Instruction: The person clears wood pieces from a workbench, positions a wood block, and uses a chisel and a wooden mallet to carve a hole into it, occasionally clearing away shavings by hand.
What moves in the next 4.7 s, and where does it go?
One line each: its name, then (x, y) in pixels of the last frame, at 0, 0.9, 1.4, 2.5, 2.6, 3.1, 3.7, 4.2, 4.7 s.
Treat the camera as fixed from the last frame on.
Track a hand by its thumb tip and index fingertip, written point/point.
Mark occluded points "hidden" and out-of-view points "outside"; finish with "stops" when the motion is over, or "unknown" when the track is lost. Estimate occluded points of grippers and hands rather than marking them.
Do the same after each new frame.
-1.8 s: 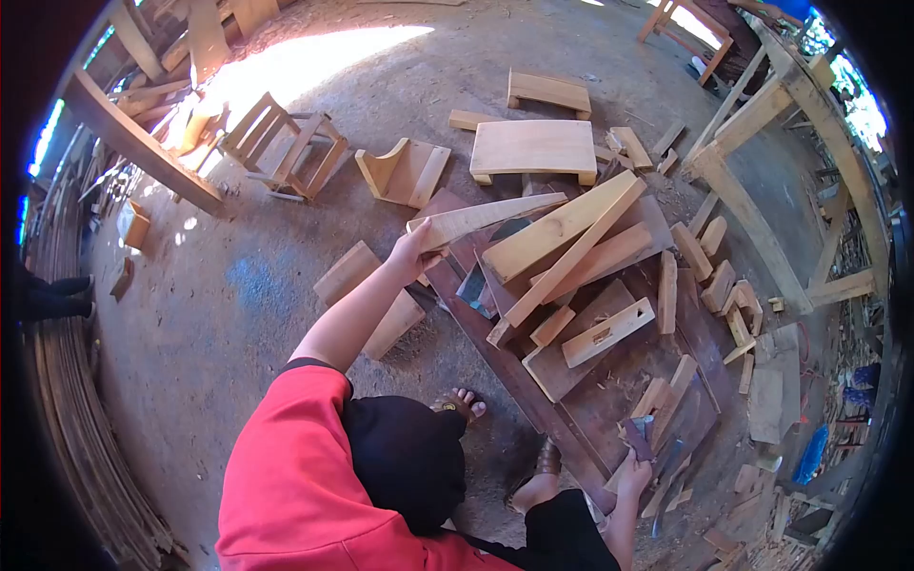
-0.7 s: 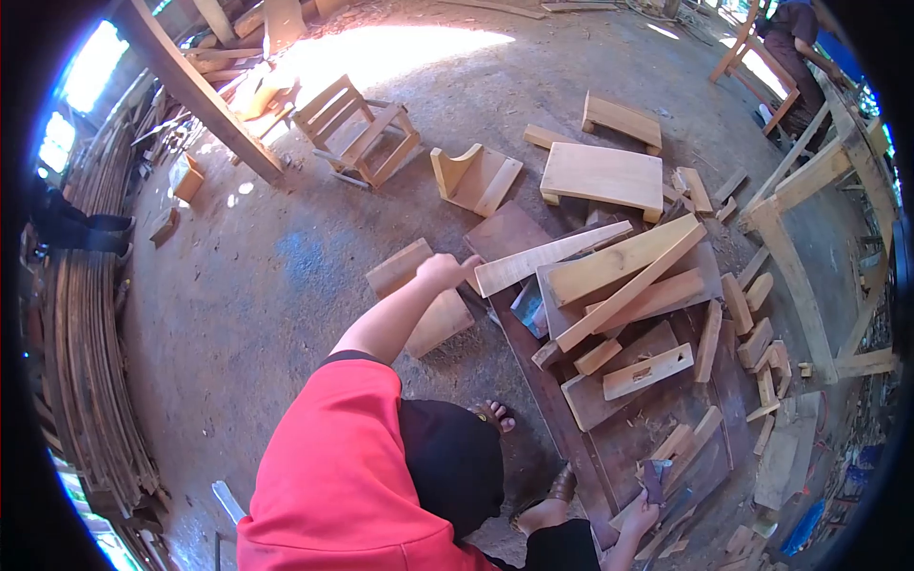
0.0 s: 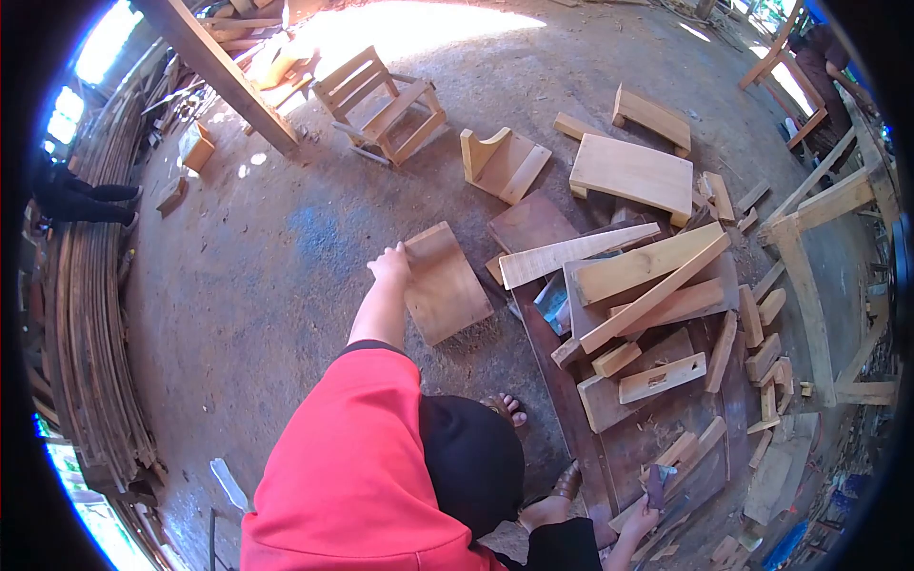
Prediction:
thick yellowish wood beam: (648, 263) (648, 263) (652, 249) (673, 261) stops
long thin wood slat: (647, 297) (647, 297) (647, 297) (667, 266) (663, 269) (655, 252) (628, 231) (638, 238) (625, 237)
purple sandpaper piece: (657, 485) (654, 486) (650, 485) (671, 531) (663, 531) (660, 538) stops
left hand: (414, 283)/(399, 243) (588, 311)/(593, 256) (579, 271)/(571, 237) (615, 347)/(647, 301) (614, 348)/(650, 305) (601, 315)/(628, 285) (601, 273)/(595, 262) (622, 287)/(625, 273) (646, 411)/(673, 384)
right hand: (646, 497)/(651, 489) (644, 496)/(644, 496) (646, 496)/(641, 504) (675, 543)/(668, 546) (670, 545)/(662, 544) (660, 553)/(649, 560) (651, 487)/(669, 487) (651, 487)/(658, 493) (648, 486)/(650, 496)

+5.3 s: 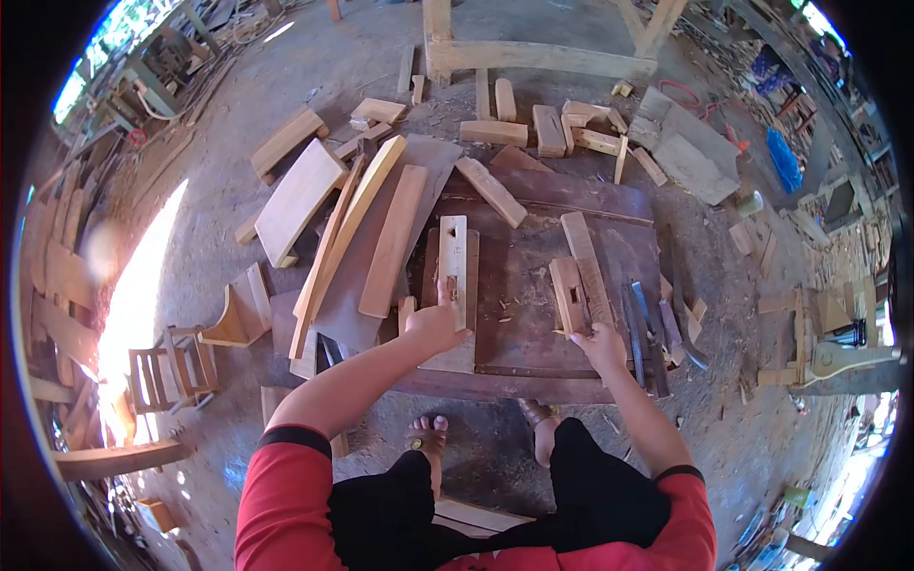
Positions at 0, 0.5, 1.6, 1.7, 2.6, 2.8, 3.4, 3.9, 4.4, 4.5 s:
pale wood block with mortise holes: (453, 274) (460, 295) (459, 293) (459, 293) (458, 290) stops
wooden-handled chisel: (656, 361) (656, 361) (664, 357) (663, 357) (470, 267) (350, 299) (410, 296) (406, 290) (391, 303) (370, 310)
left hand: (467, 334)/(437, 283) (470, 366)/(446, 308) (471, 364)/(446, 304) (471, 366)/(445, 305) (463, 362)/(435, 304) (463, 354)/(432, 297) (458, 358)/(439, 297) stops
right hand: (572, 337)/(593, 330) (575, 339)/(594, 329) (652, 393)/(669, 376) (654, 388)/(669, 373) (601, 174)/(567, 167) (477, 234)/(494, 218) (512, 236)/(528, 213) (520, 235)/(534, 226) (505, 253)/(522, 242) (496, 262)/(512, 250)

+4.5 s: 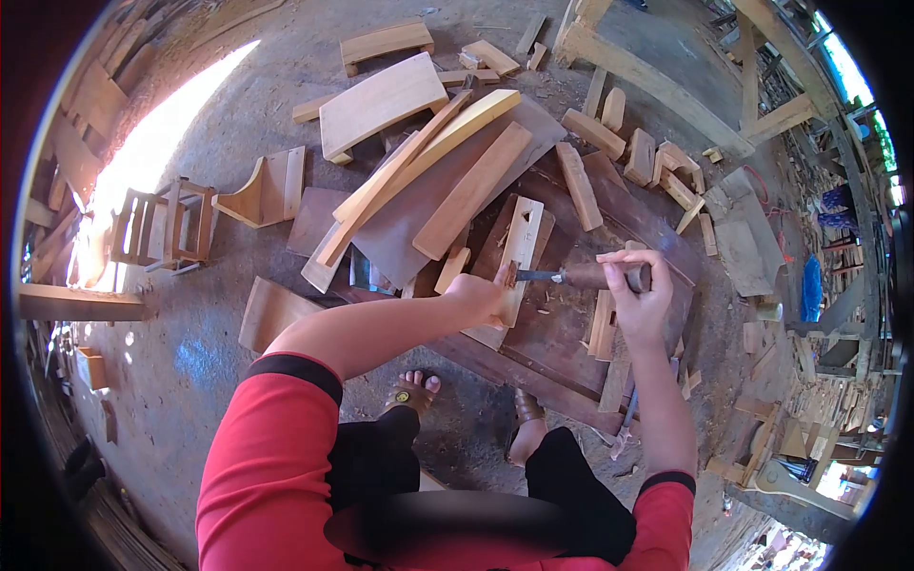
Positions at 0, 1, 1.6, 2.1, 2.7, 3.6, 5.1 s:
wooden-handled chisel: (577, 276) (595, 284) (570, 282) (578, 283) (589, 276) (565, 275) (602, 283)
left hand: (499, 333)/(501, 264) (498, 332)/(502, 263) (498, 334)/(502, 263) (500, 334)/(502, 264) (502, 333)/(496, 269) (498, 330)/(496, 269) (603, 302)/(596, 279)
right hand: (606, 265)/(626, 262) (640, 269)/(647, 265) (592, 264)/(613, 264) (615, 254)/(622, 265) (640, 243)/(641, 254) (574, 257)/(600, 252) (618, 381)/(643, 363)

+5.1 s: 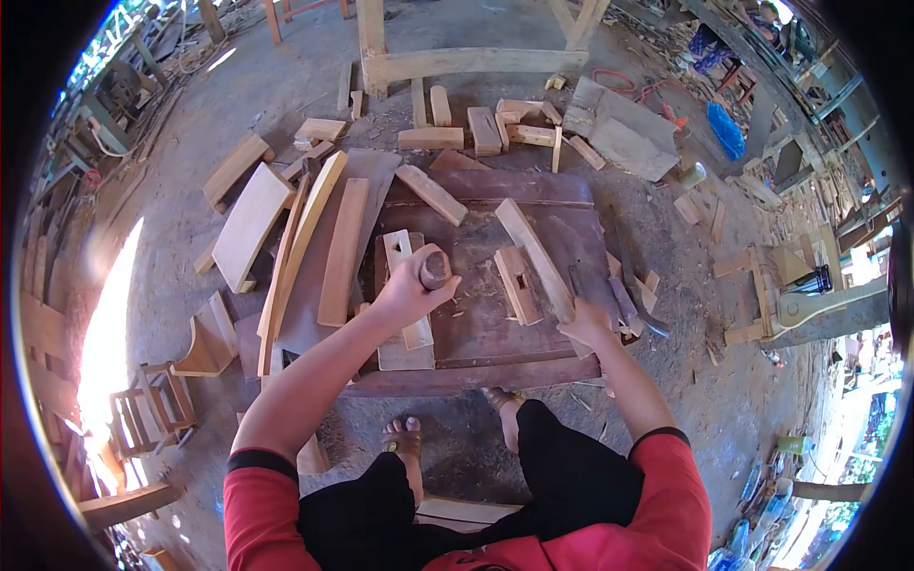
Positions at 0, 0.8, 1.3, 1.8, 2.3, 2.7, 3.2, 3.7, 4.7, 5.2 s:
long wooden mallet club: (546, 271) (434, 222) (494, 144) (579, 116) (474, 160) (481, 145) (435, 223) (429, 207) (426, 228) (468, 177)
right hand: (560, 330)/(576, 301) (534, 304)/(550, 293) (556, 280)/(570, 272) (574, 264)/(584, 256) (540, 300)/(564, 283) (536, 302)/(553, 283) (546, 296)/(561, 287) (542, 304)/(564, 291) (523, 316)/(543, 301) (543, 294)/(555, 288)

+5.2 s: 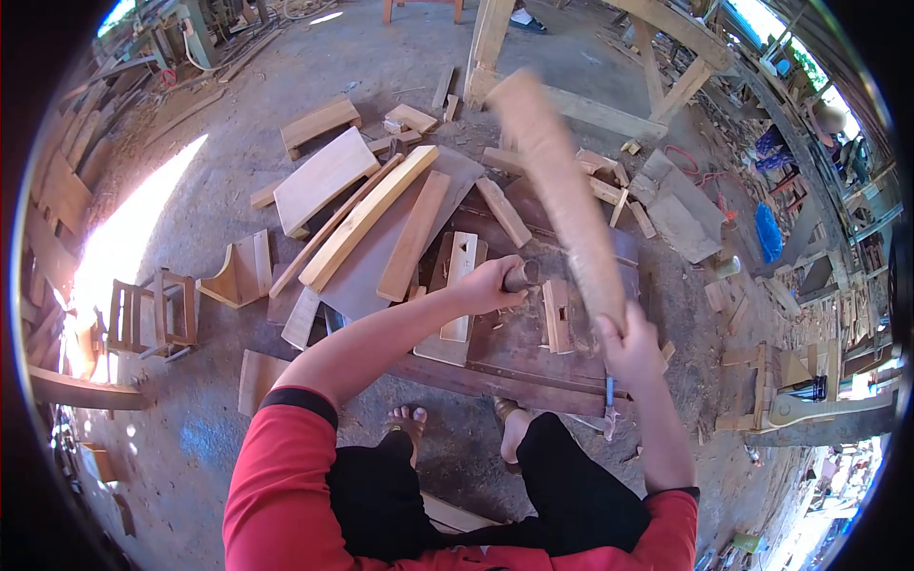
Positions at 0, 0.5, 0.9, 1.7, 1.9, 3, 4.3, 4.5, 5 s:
long wooden mallet club: (571, 207) (662, 186) (655, 201) (538, 239) (666, 248) (644, 241) (633, 223) (548, 253) (617, 220)
right hand: (603, 320)/(611, 318) (625, 316)/(628, 312) (615, 327)/(626, 325) (570, 345)/(582, 335) (594, 332)/(602, 313) (603, 331)/(602, 326) (608, 323)/(611, 325) (591, 331)/(608, 326) (621, 298)/(625, 302)

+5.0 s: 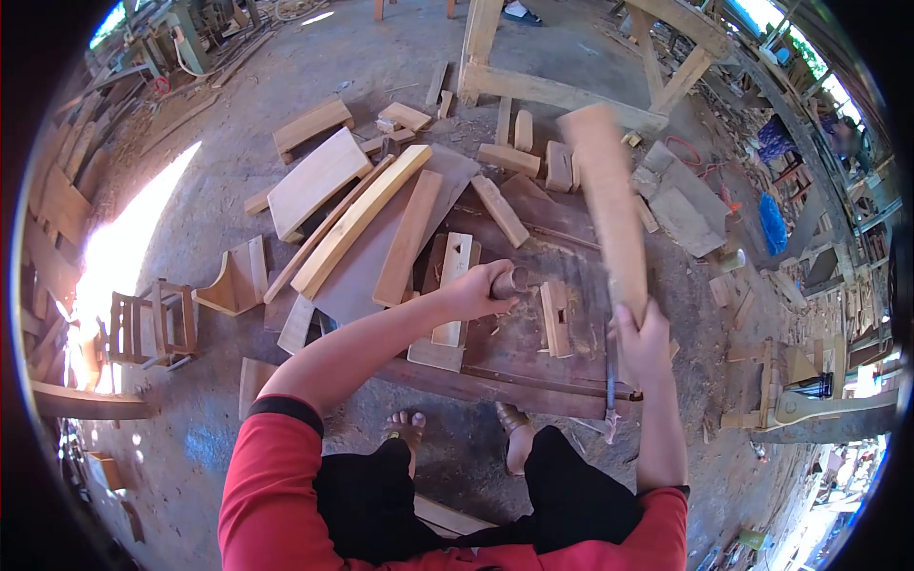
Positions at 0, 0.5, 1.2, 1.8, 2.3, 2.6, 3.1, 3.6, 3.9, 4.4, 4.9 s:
wooden-handled chisel: (500, 287) (500, 287) (505, 287) (491, 296) (483, 294) (487, 296) (490, 300) (502, 302) (507, 301) (496, 286) (511, 269)
long wooden mallet club: (615, 221) (561, 313) stops
left hand: (514, 304)/(511, 281) (515, 304)/(512, 284) (515, 306)/(516, 281) (452, 343)/(438, 286) stops
right hand: (620, 305)/(624, 308) (569, 325)/(579, 339) (545, 273)/(536, 235) (517, 288)/(512, 274) (507, 288)/(509, 282) (516, 289)/(517, 286) (518, 288)/(518, 285) (529, 292)/(530, 287) (534, 296)/(539, 293) (506, 273)/(508, 265) (549, 234)/(549, 231)

